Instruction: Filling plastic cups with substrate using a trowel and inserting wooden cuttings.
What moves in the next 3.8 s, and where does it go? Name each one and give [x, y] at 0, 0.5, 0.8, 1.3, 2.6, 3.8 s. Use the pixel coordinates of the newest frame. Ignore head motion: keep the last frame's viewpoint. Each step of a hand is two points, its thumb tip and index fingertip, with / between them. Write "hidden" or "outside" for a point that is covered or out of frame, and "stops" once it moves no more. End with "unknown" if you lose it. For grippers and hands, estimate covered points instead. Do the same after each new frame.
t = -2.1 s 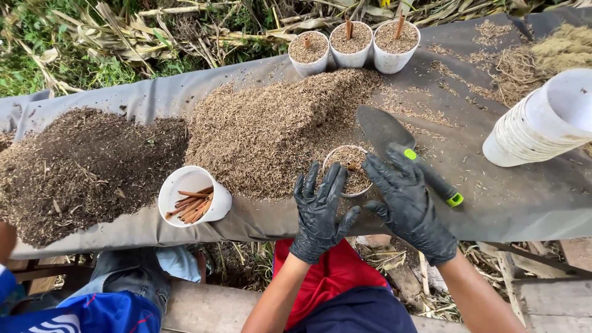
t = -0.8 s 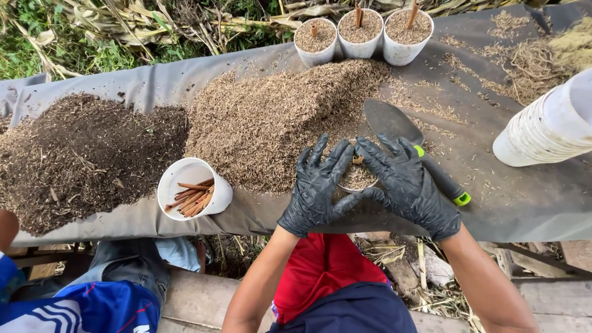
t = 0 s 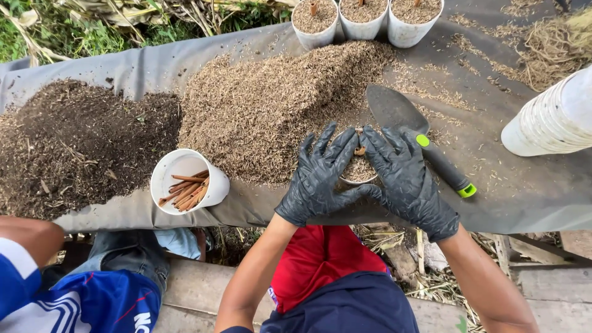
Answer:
left hand: [366, 193]/[357, 138] [367, 192]/[361, 131] [367, 193]/[362, 133] [361, 180]/[346, 131] [356, 190]/[347, 153] [365, 189]/[356, 137]
right hand: [357, 193]/[362, 140] [358, 192]/[368, 136] [357, 192]/[366, 136] [347, 200]/[368, 143] [352, 197]/[364, 148] [357, 193]/[357, 142]

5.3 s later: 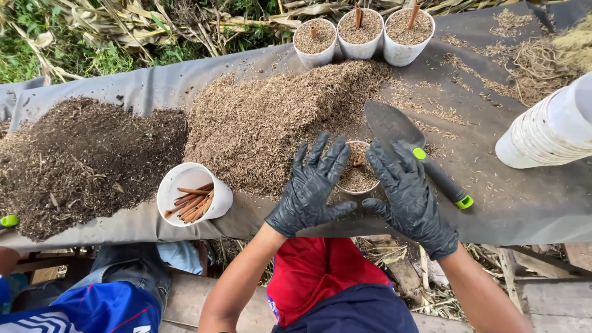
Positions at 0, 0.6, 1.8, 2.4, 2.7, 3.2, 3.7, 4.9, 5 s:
left hand: [357, 206]/[348, 147] [352, 208]/[352, 149] [355, 202]/[351, 148] [363, 213]/[348, 164] [360, 210]/[345, 163] [358, 205]/[342, 154] stops
right hand: [362, 206]/[371, 153] [345, 220]/[345, 184] [350, 207]/[347, 181] [360, 199]/[362, 168] [360, 198]/[362, 166] [359, 195]/[358, 147] [358, 203]/[353, 151] [426, 174]/[435, 147] [433, 169]/[435, 151]

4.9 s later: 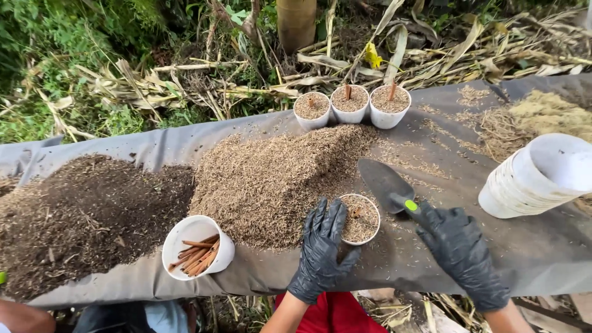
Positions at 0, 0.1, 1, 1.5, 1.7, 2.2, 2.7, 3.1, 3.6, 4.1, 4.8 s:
dark garden trowel with green accents: [405, 202] [406, 201] [394, 185] [435, 209] [432, 217] [430, 216] [427, 214] [428, 206] [433, 192] [380, 180] [424, 198]
left hand: [359, 245]/[344, 205] [358, 245]/[343, 206] [356, 246]/[337, 208] [359, 241]/[334, 200] [366, 241]/[336, 199] [370, 241]/[335, 196] [365, 238]/[333, 196] [370, 235]/[334, 194] [368, 236]/[327, 198] [363, 240]/[323, 203] [365, 247]/[333, 208]
right hand: [421, 224]/[426, 198] [426, 219]/[426, 202] [420, 207]/[414, 182] [475, 233]/[457, 211] [468, 244]/[453, 220] [470, 240]/[454, 210] [468, 237]/[453, 207] [472, 227]/[453, 196] [453, 205]/[476, 205] [407, 189]/[397, 172] [454, 221]/[445, 194]

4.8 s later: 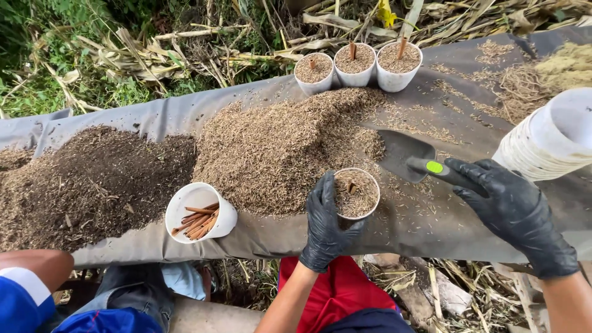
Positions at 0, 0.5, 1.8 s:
dark garden trowel with green accents: [426, 165] [429, 185] [437, 182]
right hand: [457, 188]/[449, 161] [471, 209]/[455, 185] [484, 203]/[469, 176]

